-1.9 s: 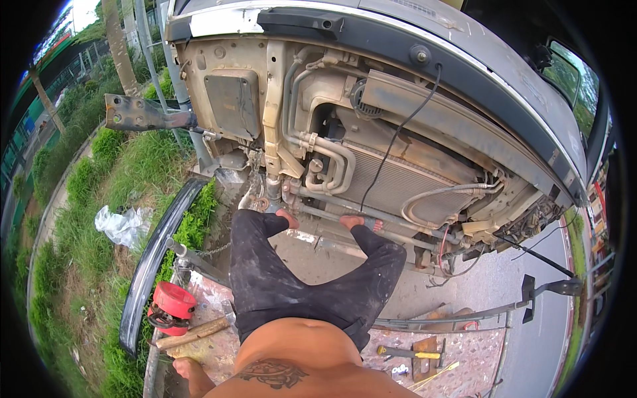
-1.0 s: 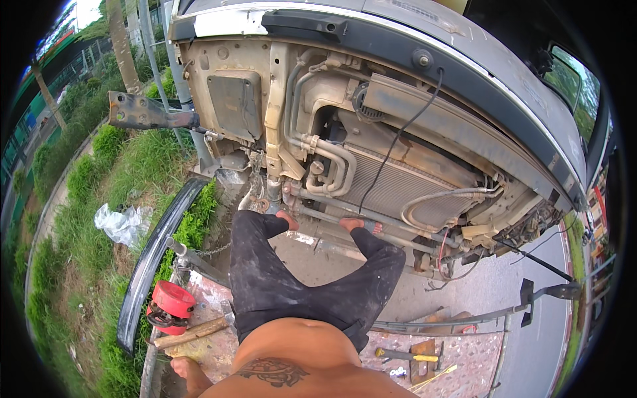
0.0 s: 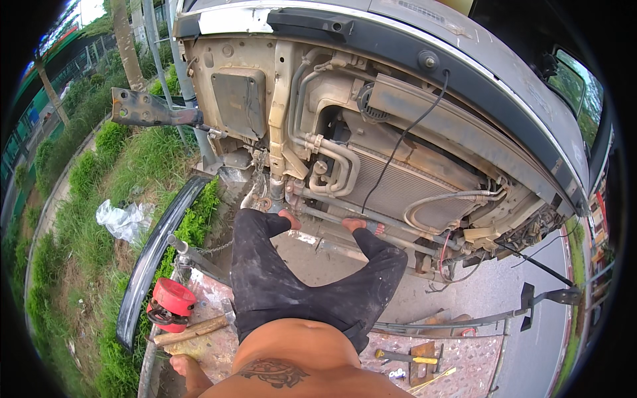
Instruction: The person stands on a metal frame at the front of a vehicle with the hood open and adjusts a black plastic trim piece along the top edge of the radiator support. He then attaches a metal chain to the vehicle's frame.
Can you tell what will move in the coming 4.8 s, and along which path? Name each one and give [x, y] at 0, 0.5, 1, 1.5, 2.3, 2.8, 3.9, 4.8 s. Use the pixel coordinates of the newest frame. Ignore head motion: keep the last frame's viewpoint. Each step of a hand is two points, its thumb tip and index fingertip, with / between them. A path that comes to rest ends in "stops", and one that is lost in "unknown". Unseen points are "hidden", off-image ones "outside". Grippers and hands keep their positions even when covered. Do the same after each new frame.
black plastic bracket arm: [311, 22] [311, 22] [311, 22] [311, 22] [311, 22] [311, 24] [320, 44] [320, 44]
black vinyl trim strip: hidden hidden hidden hidden hidden hidden [278, 25] [261, 26]
left hand: [175, 357]/[179, 360] [176, 356]/[181, 359] [173, 353]/[178, 359] [174, 289]/[174, 297] [204, 235]/[194, 233] [295, 29]/[282, 12] [275, 12]/[274, 9] [265, 16]/[263, 11]
right hand: [346, 218]/[348, 220] [348, 219]/[351, 220] [349, 220]/[351, 220] [355, 215]/[358, 214] [350, 213]/[354, 212] [347, 216]/[352, 213] [508, 128]/[510, 121] [480, 40]/[483, 38]

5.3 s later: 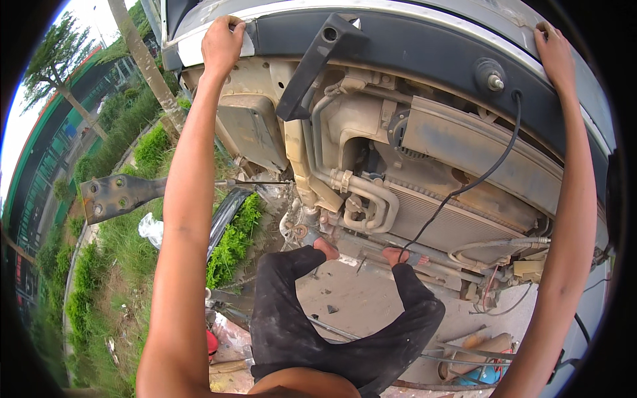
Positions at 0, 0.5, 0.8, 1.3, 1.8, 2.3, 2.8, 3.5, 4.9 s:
black vinyl trim strip: [250, 36] [244, 27] [247, 31] [255, 24] outside [348, 1] [401, 16] hidden [255, 37]
left hand: [243, 24]/[238, 24] [245, 24]/[239, 24] [249, 29]/[242, 28] [266, 24]/[250, 24] outside unknown

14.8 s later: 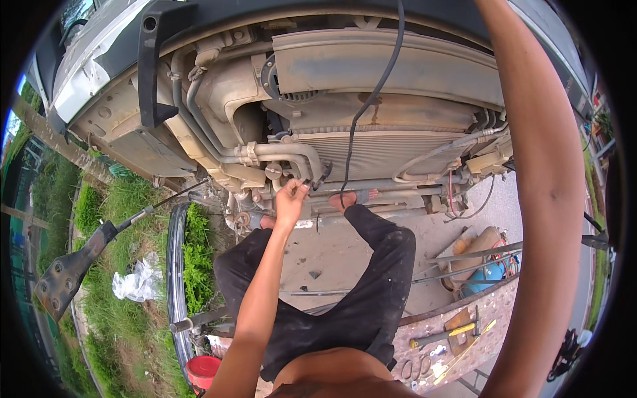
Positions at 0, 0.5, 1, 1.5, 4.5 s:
black vinyl trim strip: [318, 179] [257, 188] [182, 126] [113, 63] [131, 93]
left hand: [307, 185]/[306, 188] [284, 196]/[276, 203] [98, 116]/[96, 113] [97, 63]/[95, 61] [96, 57]/[94, 68]

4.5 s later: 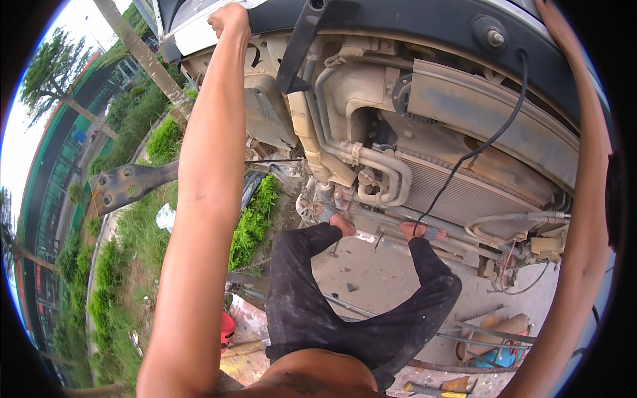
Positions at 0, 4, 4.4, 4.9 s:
black vinyl trim strip: [255, 54] [241, 73] [242, 65] [237, 74]
left hand: [227, 9]/[222, 18] [246, 21]/[246, 28] [242, 17]/[245, 24] [250, 15]/[244, 24]

